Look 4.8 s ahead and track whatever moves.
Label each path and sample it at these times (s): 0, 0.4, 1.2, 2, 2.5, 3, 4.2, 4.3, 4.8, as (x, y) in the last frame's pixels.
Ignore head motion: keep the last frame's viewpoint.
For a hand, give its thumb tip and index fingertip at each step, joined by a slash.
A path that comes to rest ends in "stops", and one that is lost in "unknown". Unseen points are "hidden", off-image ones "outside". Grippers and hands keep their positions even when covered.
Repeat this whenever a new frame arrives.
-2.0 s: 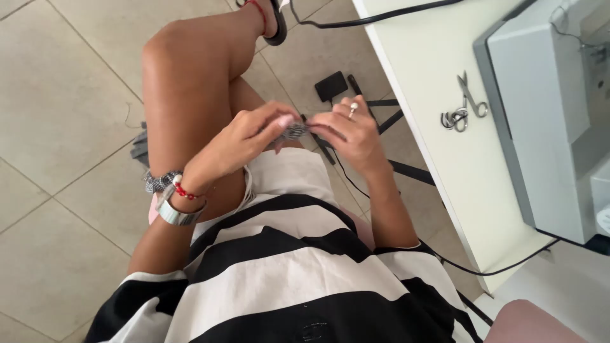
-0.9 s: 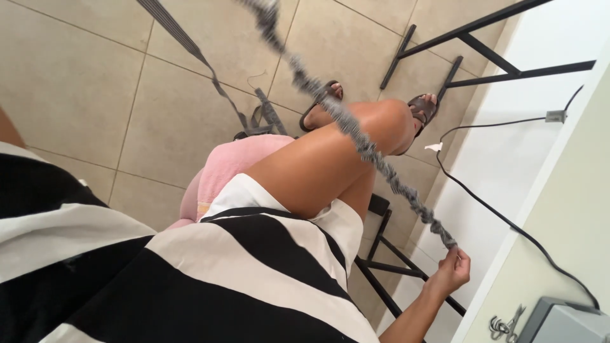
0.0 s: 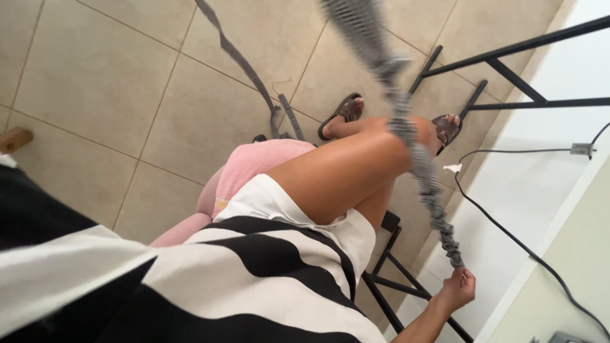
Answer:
black-and-white gingham ruffled fabric strip: (396, 95) (317, 106) (313, 195) (313, 202) (302, 194) (315, 199) (315, 195) (316, 194) (322, 201)
left hand: (344, 54)/(354, 39) (311, 98)/(319, 84) (300, 160)/(303, 158) (304, 201)/(317, 187) (285, 180)/(293, 170) (307, 193)/(307, 194) (305, 185)/(303, 183) (302, 183)/(301, 182) (312, 193)/(315, 194)
right hand: (461, 267)/(460, 267) (452, 271)/(450, 271) (442, 296)/(442, 298) (319, 205)/(318, 209) (320, 208)/(323, 216) (324, 213)/(325, 193) (336, 206)/(335, 206) stops

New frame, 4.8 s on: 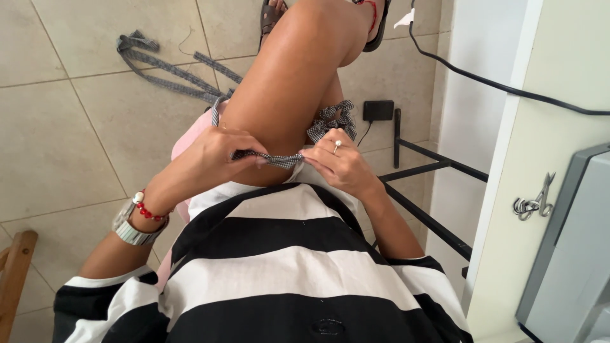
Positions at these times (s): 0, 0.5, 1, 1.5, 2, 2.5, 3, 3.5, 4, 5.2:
black-and-white gingham ruffled fabric strip: (279, 160) (284, 158) (280, 156) (245, 155) (227, 172) (255, 165) (254, 149) (247, 156) (246, 156) (274, 137)
left hand: (261, 161)/(267, 158) (274, 138)/(284, 137) (240, 122)/(244, 127) (210, 139)/(195, 151) (200, 181)/(220, 168) (234, 173)/(245, 173) (222, 154)/(219, 152) (230, 156)/(236, 152) (233, 159)/(237, 151) (265, 141)/(261, 134)
right hand: (302, 156)/(302, 156) (330, 152)/(340, 124) (404, 156)/(406, 156) (282, 146)/(275, 137) (251, 164)/(247, 163) (279, 150)/(275, 145) (290, 144)/(289, 146) (268, 161)/(265, 145) (252, 158)/(252, 150) (287, 133)/(285, 132)

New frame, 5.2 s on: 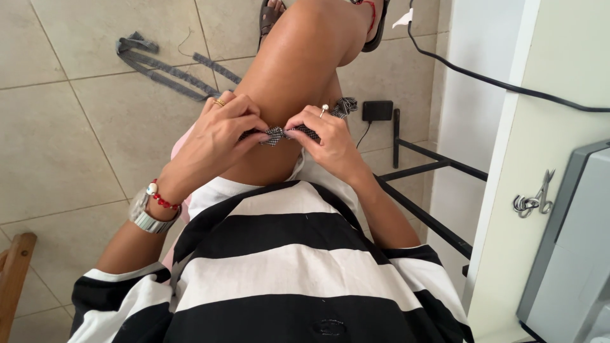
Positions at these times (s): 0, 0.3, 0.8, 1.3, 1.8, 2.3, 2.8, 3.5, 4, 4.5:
black-and-white gingham ruffled fabric strip: (274, 135) (273, 139) (265, 138) (258, 128) (263, 131) (288, 130) (290, 133) (306, 135) stops
left hand: (265, 140)/(262, 133) (257, 145)/(254, 137) (251, 130)/(249, 137) (229, 128)/(235, 124) (259, 115)/(268, 107) (291, 139)/(287, 129) (273, 134)/(277, 131) (291, 135)/(293, 132) (305, 135)/(302, 134) (295, 137)/(293, 140)
right hand: (287, 132)/(285, 130) (284, 137)/(285, 133) (283, 129)/(282, 128) (292, 124)/(293, 118) (292, 130)/(292, 124) (292, 129)/(294, 121) (305, 129)/(303, 124) (321, 129)/(321, 130) (321, 127)/(323, 131) (325, 125)/(326, 130)

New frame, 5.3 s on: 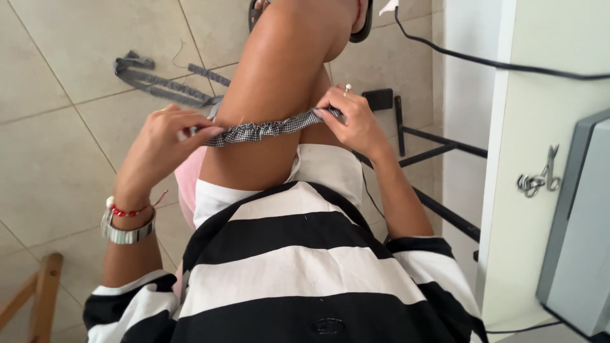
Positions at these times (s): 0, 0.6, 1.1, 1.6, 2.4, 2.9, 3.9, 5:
black-and-white gingham ruffled fabric strip: (259, 131) (246, 132) (256, 134) (319, 133) (294, 141) (310, 138) (255, 128) (228, 141)
left hand: (219, 134)/(217, 132) (190, 142)/(194, 140) (185, 112)/(197, 105) (311, 141)/(310, 138) (277, 128)/(288, 129) (294, 141)/(294, 135) (193, 147)/(199, 143) (215, 148)/(213, 138)
right hand: (317, 110)/(318, 111) (312, 114)/(315, 112) (327, 125)/(329, 124) (331, 126)/(333, 127) (331, 124)/(333, 128) (333, 129)/(336, 133) (309, 110)/(313, 104) (244, 141)/(239, 133)

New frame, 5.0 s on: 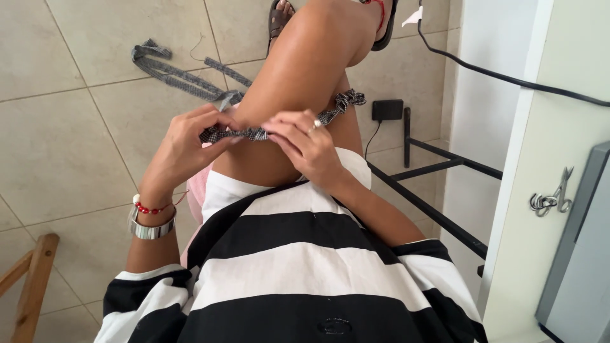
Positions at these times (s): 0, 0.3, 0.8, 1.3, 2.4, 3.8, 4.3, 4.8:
black-and-white gingham ruffled fabric strip: (253, 134) (237, 137) (236, 146) (237, 155) (247, 136) stops
left hand: (238, 140)/(237, 130) (238, 146)/(236, 130) (232, 163)/(236, 135) (234, 161)/(234, 133) (238, 138)/(234, 131) (229, 121)/(224, 122) (233, 127)/(228, 126) (229, 127)/(225, 127)
right hand: (269, 136)/(265, 127) (245, 139)/(248, 130) (250, 146)/(250, 142) (243, 160)/(243, 152) (258, 138)/(253, 129) (269, 135)/(263, 122) (261, 128)/(262, 121) (270, 120)/(255, 118)

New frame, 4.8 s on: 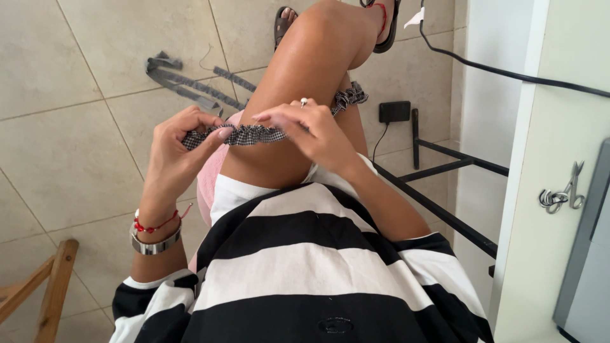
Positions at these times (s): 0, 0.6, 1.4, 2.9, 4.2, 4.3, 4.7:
black-and-white gingham ruffled fabric strip: (248, 135) (245, 136) (248, 129) (274, 103) (230, 123) (224, 128) (246, 136)
left hand: (231, 131)/(227, 131) (231, 136)/(228, 134) (224, 118)/(225, 129) (238, 113)/(233, 104) (198, 123)/(201, 126) (180, 119)/(198, 130) (228, 143)/(225, 135)
right hand: (268, 122)/(255, 121) (267, 136)/(266, 126) (283, 131)/(283, 121) (319, 96)/(325, 88) (257, 117)/(255, 114) (264, 117)/(263, 115) (280, 127)/(284, 124)

